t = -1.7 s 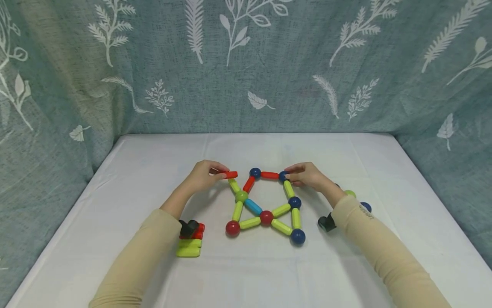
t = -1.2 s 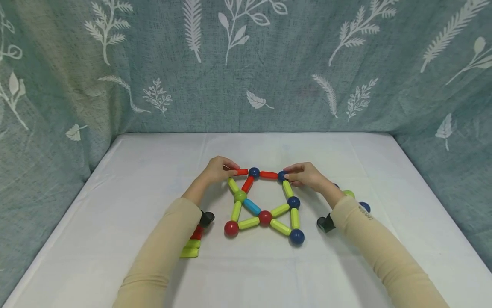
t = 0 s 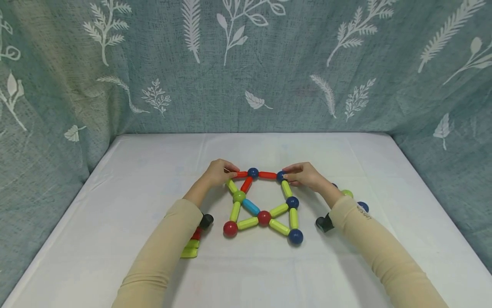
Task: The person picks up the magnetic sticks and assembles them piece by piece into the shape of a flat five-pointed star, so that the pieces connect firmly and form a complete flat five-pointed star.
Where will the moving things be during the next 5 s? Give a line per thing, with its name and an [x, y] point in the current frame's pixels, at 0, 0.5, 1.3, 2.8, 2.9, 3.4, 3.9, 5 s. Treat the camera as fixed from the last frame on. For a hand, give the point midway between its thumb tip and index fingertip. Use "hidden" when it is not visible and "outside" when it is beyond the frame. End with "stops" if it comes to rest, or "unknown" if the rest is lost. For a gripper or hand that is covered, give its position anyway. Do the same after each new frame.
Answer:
red magnetic stick: [241, 175] [241, 174] [242, 172] [277, 174] stops
dark blue magnetic ball: [334, 186] [334, 186] [334, 186] [334, 186] [334, 186] [334, 186] [330, 189] [278, 159]
left hand: [228, 172] [231, 182] [222, 219] [218, 184] stops
right hand: [274, 173] [273, 174] [274, 175] [291, 203] [297, 196] [318, 180] [317, 186] [268, 158]

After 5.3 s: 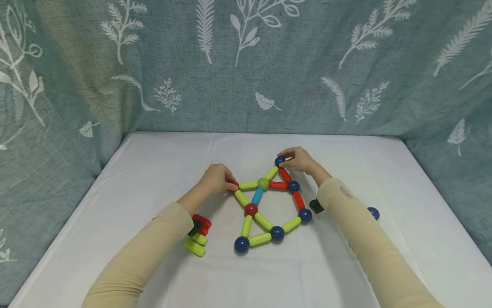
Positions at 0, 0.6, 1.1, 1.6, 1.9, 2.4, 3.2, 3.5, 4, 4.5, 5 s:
red magnetic stick: [285, 175] [285, 175] [285, 175] [285, 175] [286, 174] [279, 171] [257, 172] [249, 175] stops
dark blue magnetic ball: [280, 162] [278, 164] [279, 164] [279, 164] [279, 164] [270, 162] [241, 171] [235, 176] stops
left hand: [226, 184] [226, 184] [226, 184] [227, 184] [227, 184] [224, 193] [231, 223] [234, 228] [232, 229] [193, 213] [191, 215]
right hand: [268, 161] [269, 162] [286, 177] [290, 208] [290, 209] [294, 200] [289, 178] [284, 174] stops

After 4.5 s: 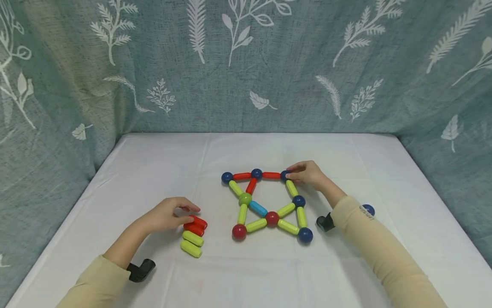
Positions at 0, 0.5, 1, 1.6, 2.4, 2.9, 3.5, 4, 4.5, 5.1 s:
red magnetic stick: [198, 222] [198, 221] [219, 183] [266, 160] [266, 164] stops
left hand: [189, 214] [186, 216] [205, 183] [252, 162] [252, 167] [245, 168] [225, 175] stops
right hand: [277, 173] [277, 173] [277, 173] [277, 172] [277, 173] [277, 173] [277, 173] [281, 178] [290, 204] [292, 231]

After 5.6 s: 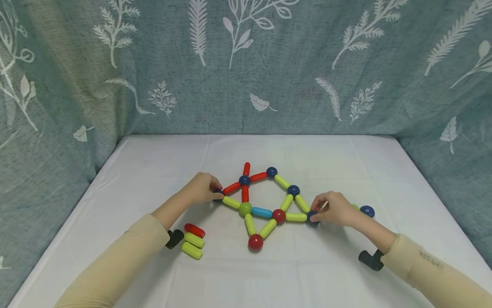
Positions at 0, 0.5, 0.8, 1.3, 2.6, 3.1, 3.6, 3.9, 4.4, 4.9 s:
red magnetic stick: [231, 188] [231, 203] [235, 212] stops
dark blue magnetic ball: [218, 196] [223, 216] [230, 228] [238, 234] [232, 233] stops
red magnetic stick: [247, 169] [233, 179] [229, 188] stops
red magnetic stick: [194, 230] [194, 230] [194, 230] [194, 230] [196, 230] [197, 227] [224, 181] [235, 176] stops
left hand: [214, 192] [216, 215] [223, 228] [229, 234] [188, 224] [189, 222] [213, 179] [224, 175] [228, 175] [227, 195]
right hand: [299, 213] [301, 189] [298, 181] [294, 174] [298, 180] stops

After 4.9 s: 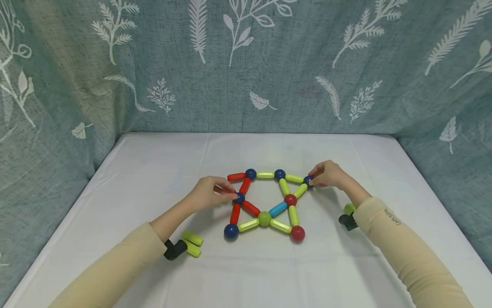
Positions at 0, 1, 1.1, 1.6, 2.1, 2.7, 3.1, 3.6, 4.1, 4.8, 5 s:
red magnetic stick: [235, 214] [230, 202] [229, 200] [239, 185] [245, 182] stops
dark blue magnetic ball: [231, 232] [221, 216] [218, 211] [224, 189] [230, 183] stops
red magnetic stick: [229, 190] [235, 178] [237, 175] [258, 169] [267, 168] stops
red magnetic stick: [236, 177] [246, 169] [249, 168] [272, 168] [280, 169] stops
dark blue magnetic ball: hidden hidden hidden [366, 212] [366, 212] [366, 212] [366, 212] [366, 193] [299, 154] [273, 159] [274, 159]
left hand: [226, 194] [214, 213] [213, 207] [219, 186] [224, 180] stops
right hand: [298, 179] [304, 196] [305, 202] [306, 231] [303, 238] [345, 201] [350, 208] [348, 191] [287, 154] [262, 158] [263, 161]

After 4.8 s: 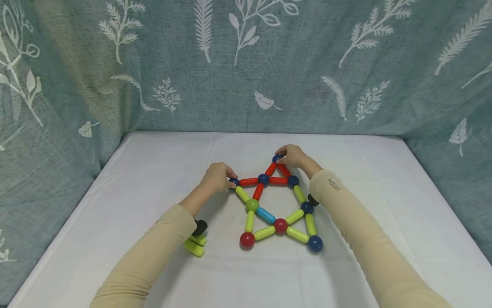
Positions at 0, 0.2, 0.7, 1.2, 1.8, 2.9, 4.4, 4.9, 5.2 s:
red magnetic stick: [249, 182] [249, 182] [249, 182] [249, 182] [249, 182] [235, 209] [240, 217] stops
dark blue magnetic ball: [234, 183] [234, 183] [234, 183] [234, 183] [234, 184] [229, 224] [236, 234] stops
red magnetic stick: [271, 169] [271, 169] [271, 169] [271, 169] [271, 169] [237, 183] [235, 190] stops
red magnetic stick: [284, 171] [284, 171] [284, 171] [284, 171] [284, 171] [246, 173] [242, 178] stops
dark blue magnetic ball: [278, 159] [278, 160] [278, 160] [278, 160] [278, 160] [232, 172] [227, 180] stops
lime green magnetic stick: [198, 240] [198, 240] [198, 240] [198, 240] [198, 240] [198, 240] [197, 238] [199, 232] [211, 214]
left hand: [227, 181] [228, 181] [227, 181] [227, 181] [227, 182] [220, 223] [188, 232] [187, 230] [199, 213]
right hand: [267, 158] [267, 161] [271, 160] [290, 189] [300, 238] [306, 188] [306, 181] stops

